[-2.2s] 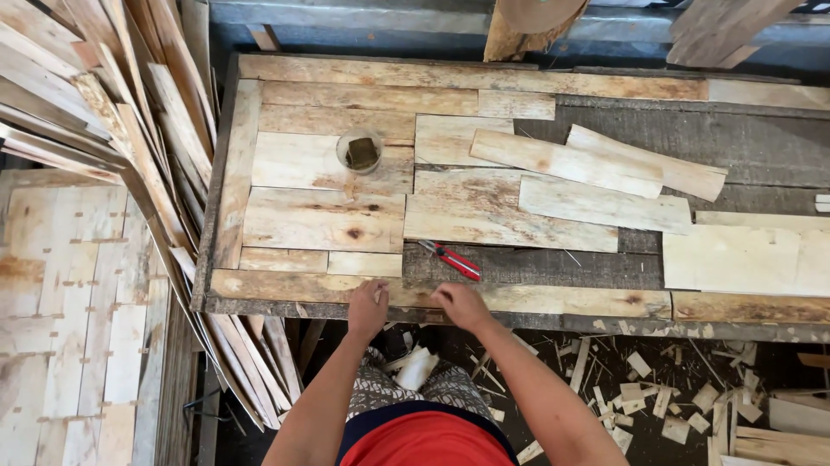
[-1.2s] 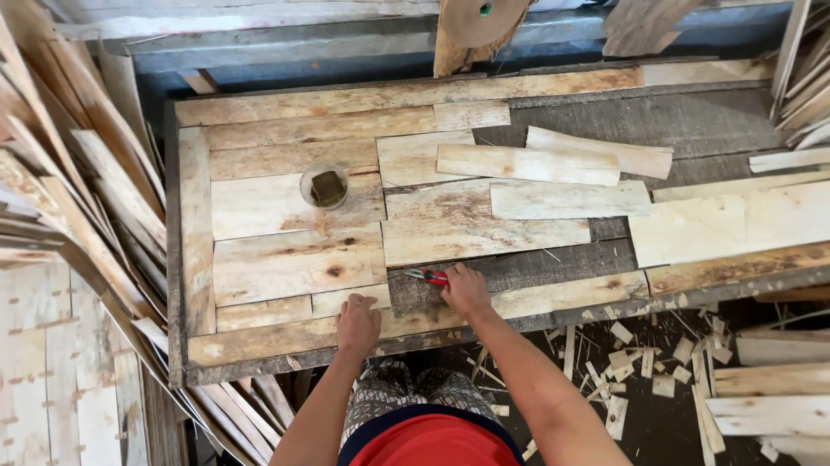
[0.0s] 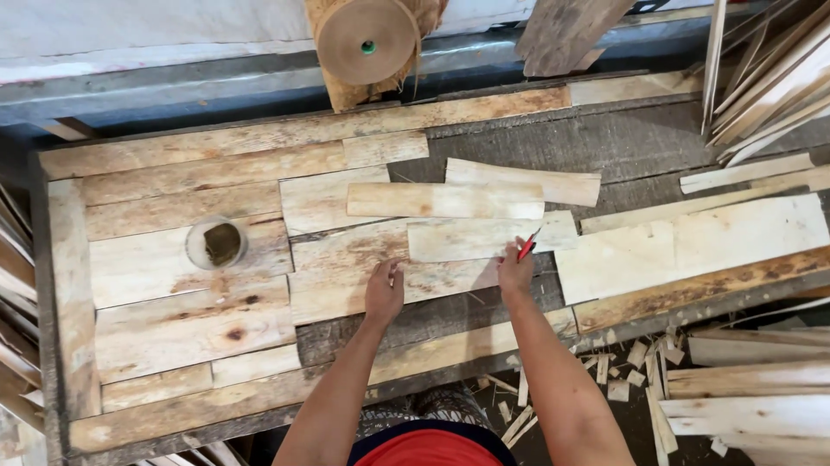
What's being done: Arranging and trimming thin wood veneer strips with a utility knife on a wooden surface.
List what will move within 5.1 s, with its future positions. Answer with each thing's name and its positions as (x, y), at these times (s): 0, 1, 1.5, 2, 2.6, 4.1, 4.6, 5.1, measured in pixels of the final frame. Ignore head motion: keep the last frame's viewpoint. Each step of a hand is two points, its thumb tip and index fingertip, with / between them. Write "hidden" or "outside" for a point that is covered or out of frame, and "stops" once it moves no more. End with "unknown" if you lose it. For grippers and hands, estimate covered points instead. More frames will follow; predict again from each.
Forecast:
red utility knife: (528, 246) (531, 227) (512, 245) (419, 324) (423, 316) (437, 307) (486, 288) (485, 290)
long tan veneer strip: (445, 201) (428, 234) (417, 324) (380, 323) (414, 338) (408, 329) stops
left hand: (400, 268)/(398, 259) (418, 257)/(403, 231) (411, 290)/(412, 291) (387, 312)/(387, 316) (378, 362)/(367, 340) (377, 361)/(365, 332) (376, 347)/(373, 316) (371, 351)/(370, 318)
right hand: (511, 242)/(511, 237) (517, 225)/(512, 235) (492, 248)/(497, 237) (405, 361)/(423, 306) (439, 341)/(423, 302) (444, 321)/(445, 308) (483, 300)/(503, 280) (484, 303)/(493, 293)

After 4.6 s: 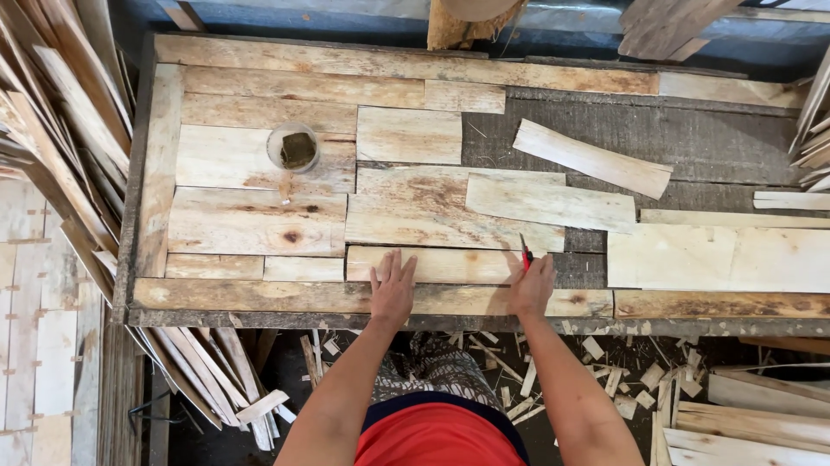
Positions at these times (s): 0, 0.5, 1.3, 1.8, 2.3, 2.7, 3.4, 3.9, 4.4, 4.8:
red utility knife: (527, 256) (525, 258) (532, 259) (556, 257) (578, 252) (610, 223) (613, 213) (600, 242) (577, 248) (591, 245)
long tan veneer strip: (447, 265) (444, 264) (443, 265) (444, 266) (459, 256) (507, 176) (516, 152) stops
wide pale veneer strip: (551, 203) (551, 203) (551, 203) (551, 203) (551, 203) (551, 203) (532, 198) (537, 205) (545, 205) (546, 232)
left hand: (409, 284)/(412, 255) (403, 287)/(409, 257) (404, 288)/(408, 257) (417, 287)/(407, 255) (442, 278)/(431, 241) (462, 240)/(453, 211) (452, 212)/(442, 194) (458, 220)/(448, 204) (465, 230)/(464, 213) (456, 215)/(454, 213)
right hand: (521, 267)/(545, 253) (521, 270)/(531, 264) (524, 268)/(538, 257) (547, 260)/(550, 255) (566, 251)/(562, 250) (595, 217)/(595, 216) (601, 216)/(604, 211) (588, 236)/(588, 240) (574, 231)/(572, 239) (591, 232)/(578, 239)

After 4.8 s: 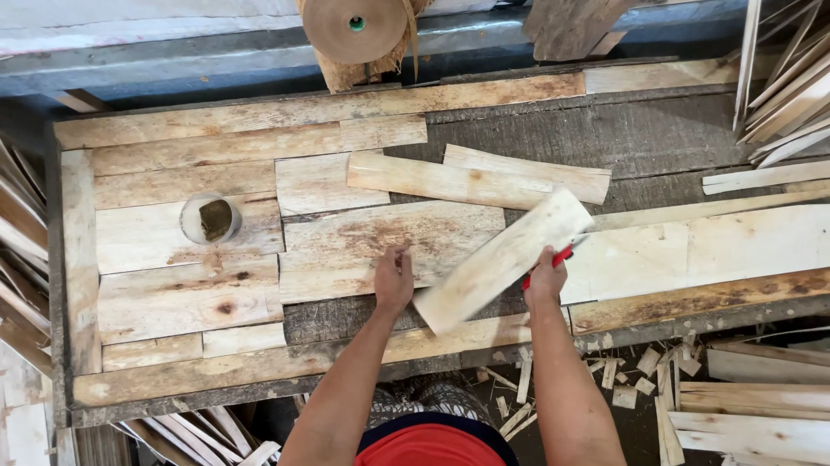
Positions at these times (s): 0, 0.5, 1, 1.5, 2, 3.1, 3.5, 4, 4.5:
red utility knife: (555, 261) (478, 255) (453, 272) (431, 270) (399, 275) (385, 279) stops
wide pale veneer strip: (503, 260) (457, 312) (428, 314) (424, 320) (399, 319) (375, 317) stops
left hand: (408, 256)/(408, 252) (434, 282)/(436, 285) (404, 305)/(409, 307) (372, 340)/(361, 336) (365, 345)/(350, 317) (360, 352)/(349, 321) stops
right hand: (553, 248)/(542, 256) (459, 263)/(463, 265) (440, 281)/(447, 283) (419, 281)/(434, 281) (391, 287)/(402, 282) (379, 290)/(387, 282) stops

